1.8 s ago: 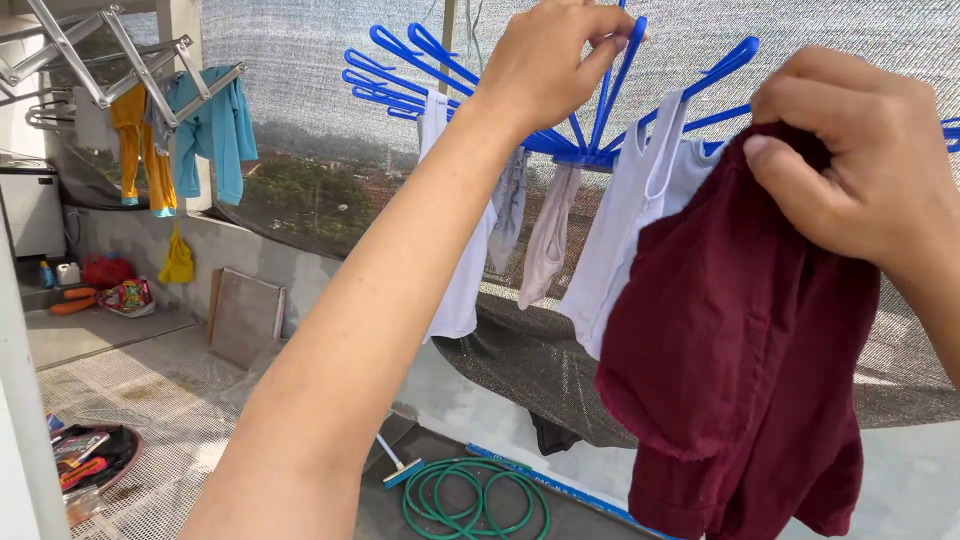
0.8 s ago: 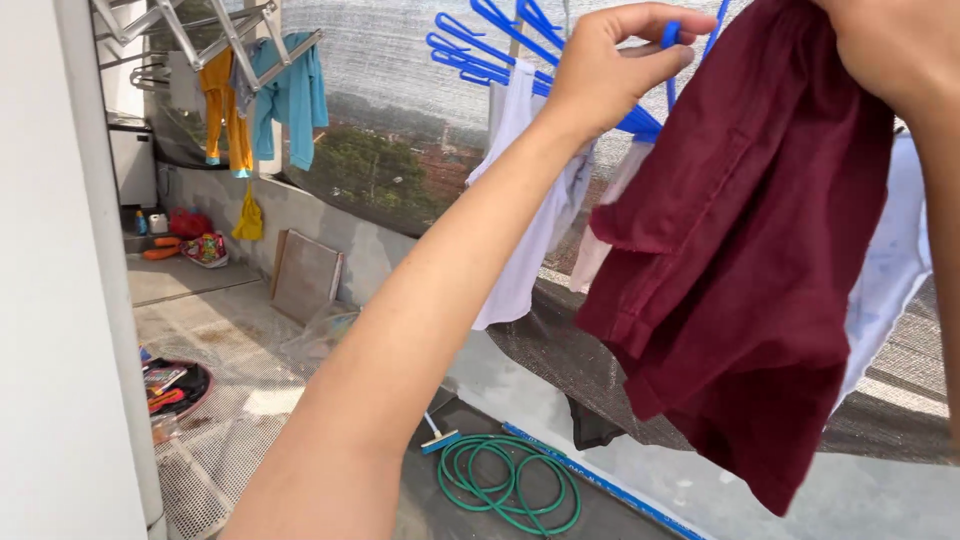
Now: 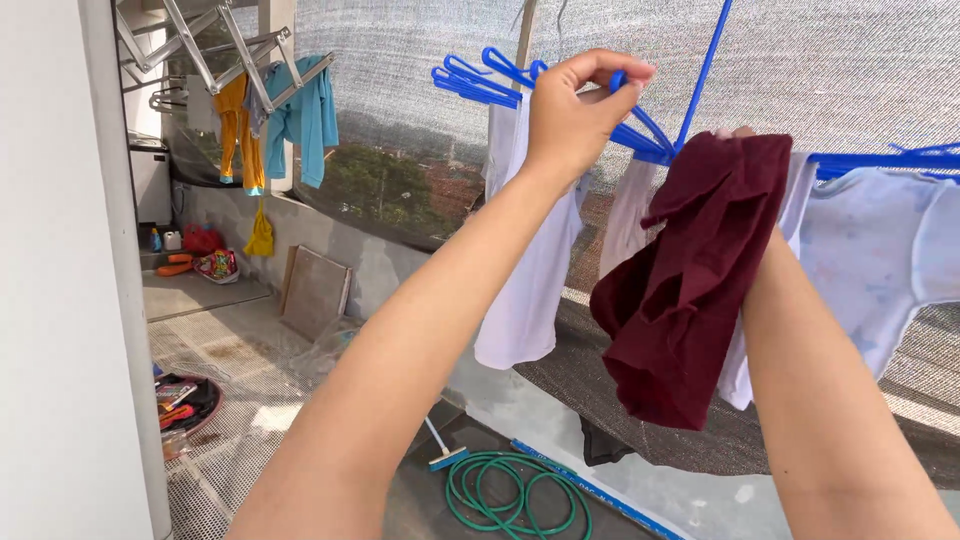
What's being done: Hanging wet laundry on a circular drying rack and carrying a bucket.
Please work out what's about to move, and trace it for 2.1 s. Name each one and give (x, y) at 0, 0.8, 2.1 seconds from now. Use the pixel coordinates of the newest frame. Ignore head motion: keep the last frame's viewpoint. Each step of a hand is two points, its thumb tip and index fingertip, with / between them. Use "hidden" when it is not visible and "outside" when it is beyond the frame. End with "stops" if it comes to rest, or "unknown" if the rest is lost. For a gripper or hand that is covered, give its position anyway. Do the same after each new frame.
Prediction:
maroon shorts: (693, 278) (597, 248) (577, 225)
blue circular drying rack: (672, 150) (736, 154) (711, 160)
left hand: (644, 87)/(654, 68) (620, 186)/(681, 150) (642, 121)/(641, 95)
right hand: (722, 140)/(721, 149) (667, 141)/(645, 148) (661, 148)/(655, 152)

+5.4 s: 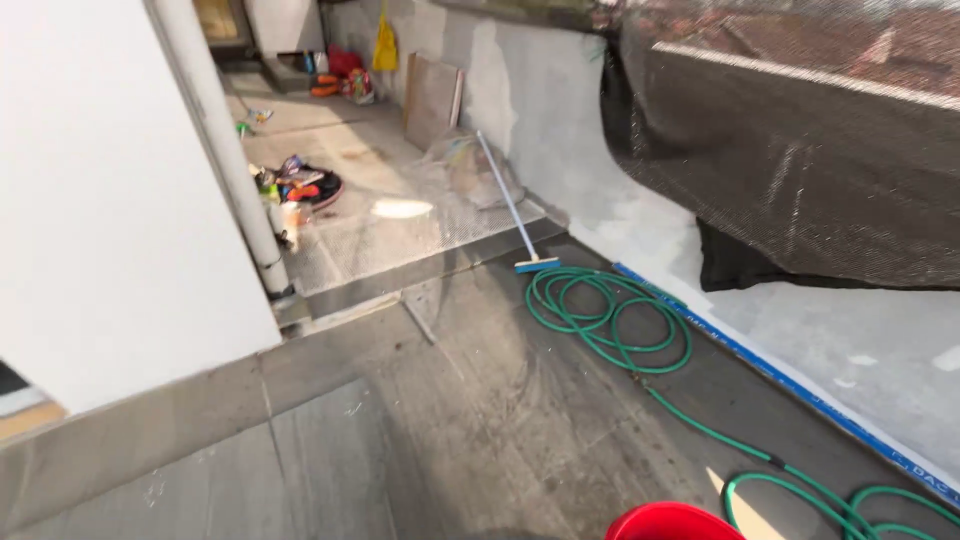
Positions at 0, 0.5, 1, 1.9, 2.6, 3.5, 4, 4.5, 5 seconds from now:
red bucket with laundry: (675, 528) (675, 528) (283, 405) (386, 203) (382, 111) (340, 48) (314, 25) (310, 27) (285, 6)

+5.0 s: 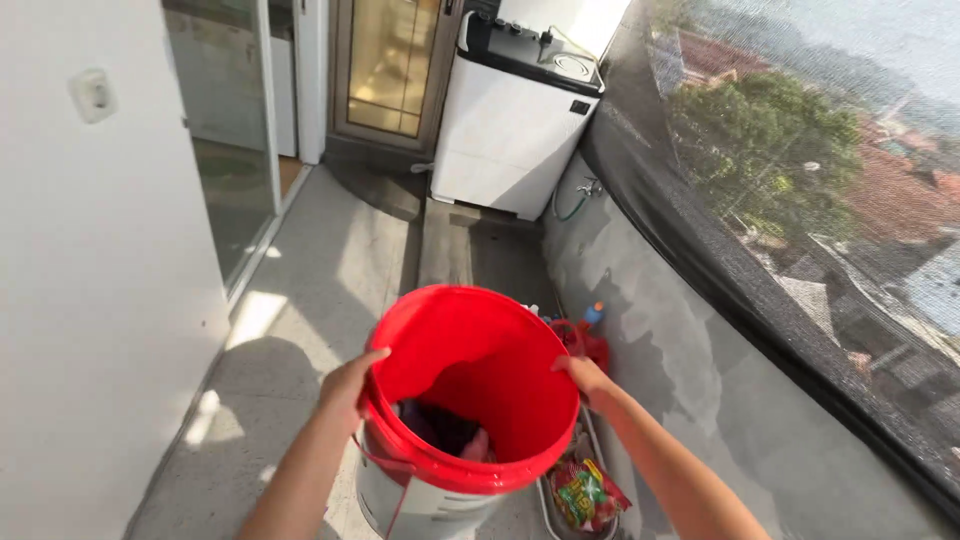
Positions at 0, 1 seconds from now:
red bucket with laundry: (465, 405) (425, 215)
left hand: (384, 346)/(385, 354) (380, 179)/(373, 181)
right hand: (553, 363)/(546, 368) (480, 217)/(477, 221)

